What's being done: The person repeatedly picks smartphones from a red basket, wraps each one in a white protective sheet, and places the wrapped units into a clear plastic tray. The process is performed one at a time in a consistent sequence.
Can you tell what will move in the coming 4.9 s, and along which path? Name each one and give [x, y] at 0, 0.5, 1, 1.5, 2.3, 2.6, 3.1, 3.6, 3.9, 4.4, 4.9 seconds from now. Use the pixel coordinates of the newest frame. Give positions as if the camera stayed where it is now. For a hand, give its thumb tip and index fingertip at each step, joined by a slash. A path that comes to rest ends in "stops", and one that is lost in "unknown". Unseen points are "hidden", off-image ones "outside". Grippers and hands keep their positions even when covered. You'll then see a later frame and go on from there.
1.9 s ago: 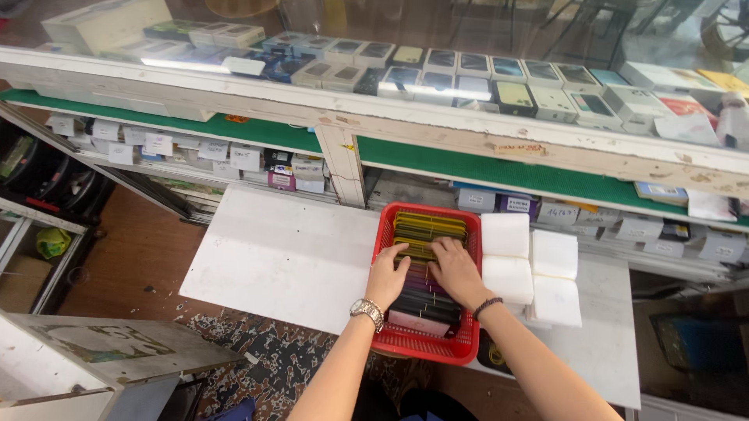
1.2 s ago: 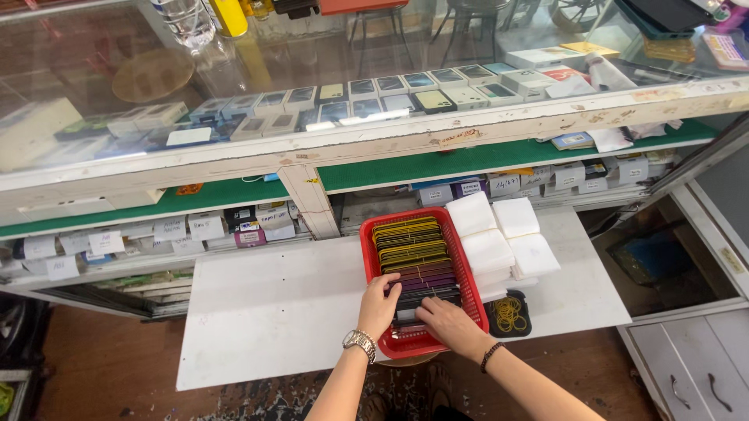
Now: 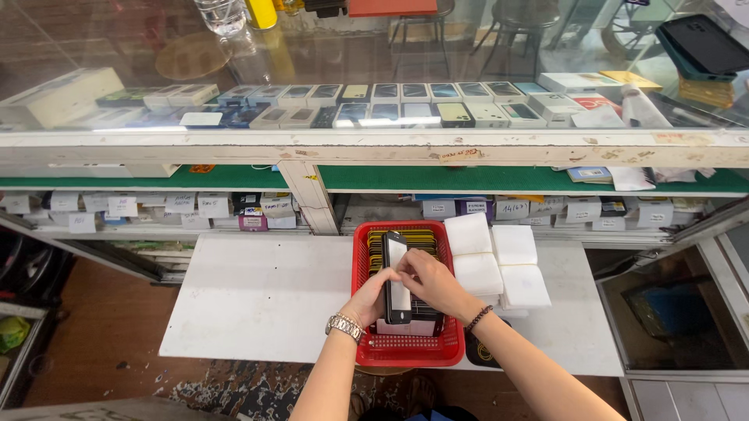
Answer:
stack of black-framed screen protectors: [397, 278] [382, 287] [365, 291] [357, 236] [398, 227] [408, 231] [403, 253] stops
stack of white foam sleeves: [473, 254] [473, 254] [473, 254] [473, 254] [473, 254] [477, 250] [464, 255] [441, 270] [426, 285] [411, 285] [400, 279]
left hand: [398, 274]/[408, 272] [392, 292]/[397, 281] [369, 297]/[381, 284] [363, 242]/[382, 238] [396, 243]/[386, 221] [427, 239]/[421, 219] [456, 245]/[448, 241] [434, 260]/[439, 244] [427, 295]/[428, 259] [411, 295]/[409, 244] [391, 290]/[394, 245]
right hand: [398, 277]/[406, 271] [391, 283]/[397, 281] [418, 224]/[414, 229] [402, 276]/[411, 268] [408, 259]/[420, 238] [484, 240]/[495, 229] [481, 241]/[496, 236] [444, 260]/[450, 254] [426, 279]/[431, 275] [414, 287]/[419, 283] [396, 278]/[400, 286]

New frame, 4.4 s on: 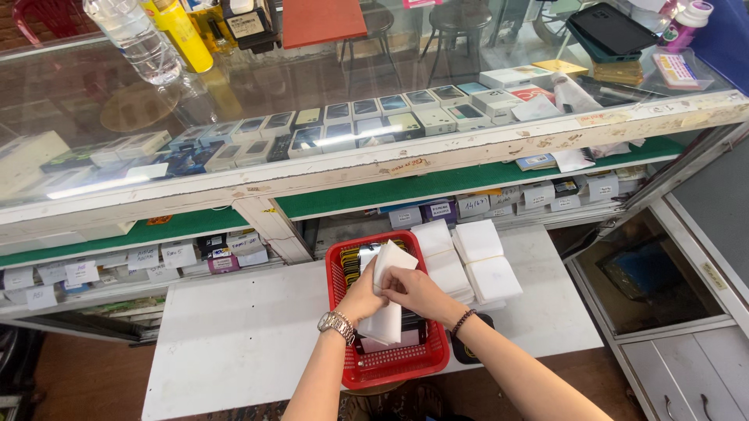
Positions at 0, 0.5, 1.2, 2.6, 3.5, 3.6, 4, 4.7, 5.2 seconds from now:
stack of white foam sleeves: [387, 292] [372, 289] [352, 275] [394, 265] stops
black-framed screen protector: hidden hidden hidden [367, 280] [375, 252] [376, 256] [376, 263] [393, 213] [384, 219]
white foam sleeve: hidden hidden hidden hidden [380, 290] [380, 293] [368, 301] [353, 291] [351, 294]
left hand: [387, 302]/[377, 253] [367, 301]/[363, 257] [359, 284]/[357, 265] [370, 290]/[346, 281] [374, 250]/[380, 251] [375, 255]/[379, 255] [371, 262]/[376, 260] [356, 271]/[357, 267] [352, 275]/[352, 271]
right hand: [386, 295]/[390, 289] [368, 289]/[374, 295] [403, 252]/[403, 251] [396, 297]/[406, 287] [398, 262]/[410, 250] [391, 261]/[401, 253] [385, 259]/[390, 253] [404, 220]/[409, 205] [395, 226]/[400, 209]

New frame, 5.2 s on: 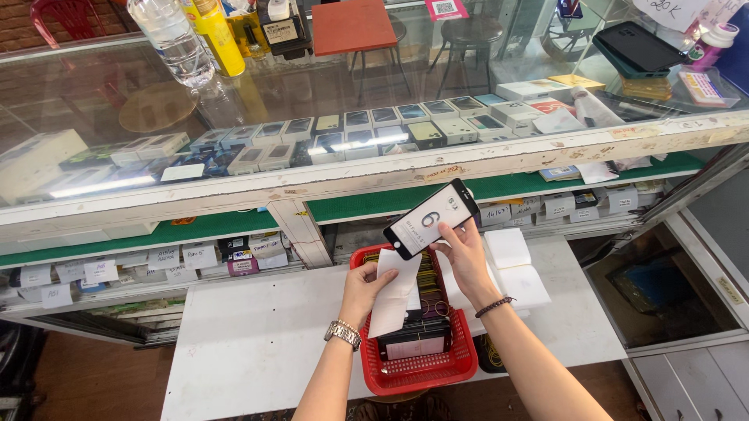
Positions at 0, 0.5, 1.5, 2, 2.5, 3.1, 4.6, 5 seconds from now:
stack of white foam sleeves: [456, 278] [456, 278] [456, 278] [456, 278] [456, 278] [456, 278] [462, 250] [469, 252]
black-framed screen protector: [431, 219] [430, 219] [443, 216] [446, 218] [436, 220] [397, 263] [442, 293] [442, 295]
white foam sleeve: [394, 292] [392, 290] [403, 285] [398, 283] [388, 286] [380, 297] [442, 293] [442, 295]
left hand: [396, 273]/[395, 269] [394, 273]/[394, 269] [408, 270]/[407, 266] [400, 268]/[400, 264] [389, 270]/[391, 267] [381, 277]/[385, 281] [427, 262]/[434, 263] [427, 264]/[434, 264]
right hand: [442, 225]/[446, 209] [441, 226]/[445, 208] [455, 223]/[459, 209] [457, 225]/[460, 212] [446, 229]/[449, 216] [415, 243]/[420, 225] [453, 268]/[484, 232] [455, 273]/[465, 251]

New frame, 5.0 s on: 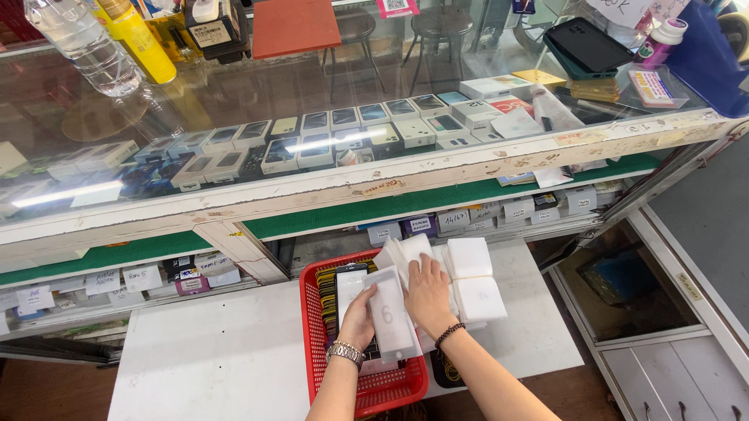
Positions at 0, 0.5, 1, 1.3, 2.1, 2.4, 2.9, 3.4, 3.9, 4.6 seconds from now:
stack of white foam sleeves: [411, 271] [376, 278] [265, 297] [270, 327] [281, 335] stops
black-framed screen protector: [392, 313] [375, 316] [255, 345] [220, 358] [228, 342] [222, 362] [211, 366] stops
white foam sleeve: [392, 313] [375, 316] [255, 345] [220, 358] [228, 342] [222, 362] [211, 366] stops
black-framed screen protector: hidden hidden [348, 301] [348, 301] [348, 301] [348, 301] [349, 303] [369, 295] [343, 294] [290, 280]
white foam sleeve: hidden hidden hidden hidden hidden hidden [253, 333] [267, 328] [250, 334] [227, 341]
left hand: [375, 282]/[384, 280] [353, 285]/[365, 278] [235, 313]/[249, 308] [202, 327]/[215, 321] [223, 317]/[227, 314] [210, 334]/[197, 325] [247, 314]/[227, 295] [267, 317]/[233, 318] [230, 321]/[227, 325] [218, 328]/[225, 327]
right hand: [405, 289]/[414, 266] [380, 292]/[386, 268] [270, 325]/[276, 307] [259, 333]/[276, 316] [333, 308]/[335, 298] [316, 311]/[316, 304] [333, 308]/[362, 294] [360, 295]/[374, 288] [331, 294]/[338, 282] [267, 295]/[274, 277]

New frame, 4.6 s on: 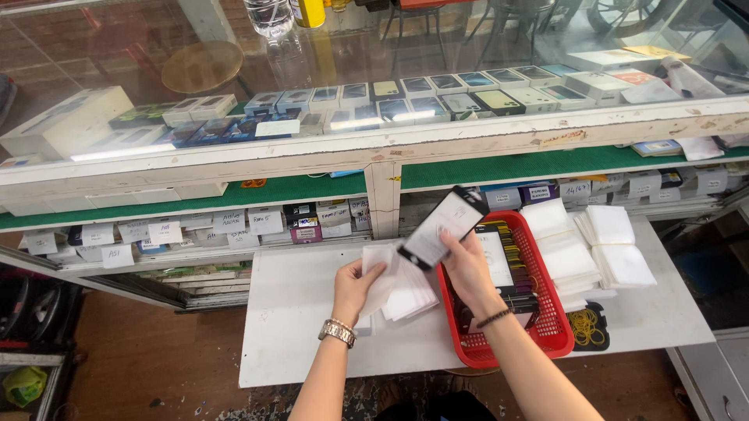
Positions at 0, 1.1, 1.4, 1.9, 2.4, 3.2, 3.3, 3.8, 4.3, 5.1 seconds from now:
black-framed screen protector: [444, 228] [366, 295] [350, 303] [355, 315] [355, 315] [355, 315] [355, 315] hidden hidden hidden
white foam sleeve: [378, 281] [366, 296] [350, 303] [355, 315] [355, 315] [355, 315] [355, 315] hidden hidden hidden
black-framed screen protector: [493, 258] [493, 258] [493, 258] [487, 262] [506, 246] [415, 220] [413, 222] [399, 239] [367, 275] [357, 308]
white foam sleeve: hidden hidden [395, 281] [395, 280] [381, 275] [377, 296] [376, 298] [366, 314] [360, 299] [357, 308]
left hand: [384, 265]/[384, 266] [363, 263]/[369, 265] [345, 265]/[337, 270] [383, 264]/[360, 261] [383, 260]/[375, 255] [381, 274]/[380, 274] [378, 274]/[380, 274] [367, 283]/[374, 284] [359, 274]/[366, 274] [351, 269]/[336, 259]
right hand: [443, 235]/[443, 221] [374, 254]/[372, 243] [436, 248]/[445, 228] [468, 268]/[510, 248] [500, 243]/[505, 237] [411, 229]/[412, 215] [410, 233]/[413, 218] [398, 248]/[402, 228] [371, 246]/[371, 225] [478, 269]/[518, 245]

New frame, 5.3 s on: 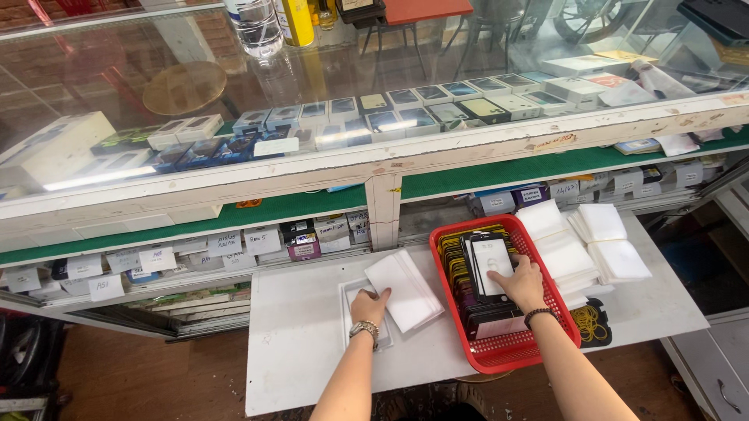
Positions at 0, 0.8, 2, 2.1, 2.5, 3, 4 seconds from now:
black-framed screen protector: [494, 265] [406, 273] [379, 261] [366, 307] [363, 317] [363, 328] [363, 328]
white foam sleeve: [400, 291] [361, 279] [373, 296] [365, 307] [363, 317] [363, 328] [363, 328]
black-framed screen protector: hidden [494, 265] [494, 265] [494, 265] [494, 265] [492, 265] [421, 241]
white foam sleeve: hidden hidden hidden hidden [403, 289] [404, 287] [392, 268]
left hand: [395, 281]/[375, 290] [347, 258]/[352, 253] [372, 282]/[377, 284] [363, 275]/[367, 278] [359, 275]/[343, 281] [401, 272]/[358, 265] [384, 230]/[390, 239]
right hand: [482, 270]/[515, 248] [407, 276]/[405, 262] [389, 235]/[384, 218] [370, 275]/[363, 264] [443, 242]/[448, 228] [477, 261]/[513, 241] [422, 233]/[420, 227]

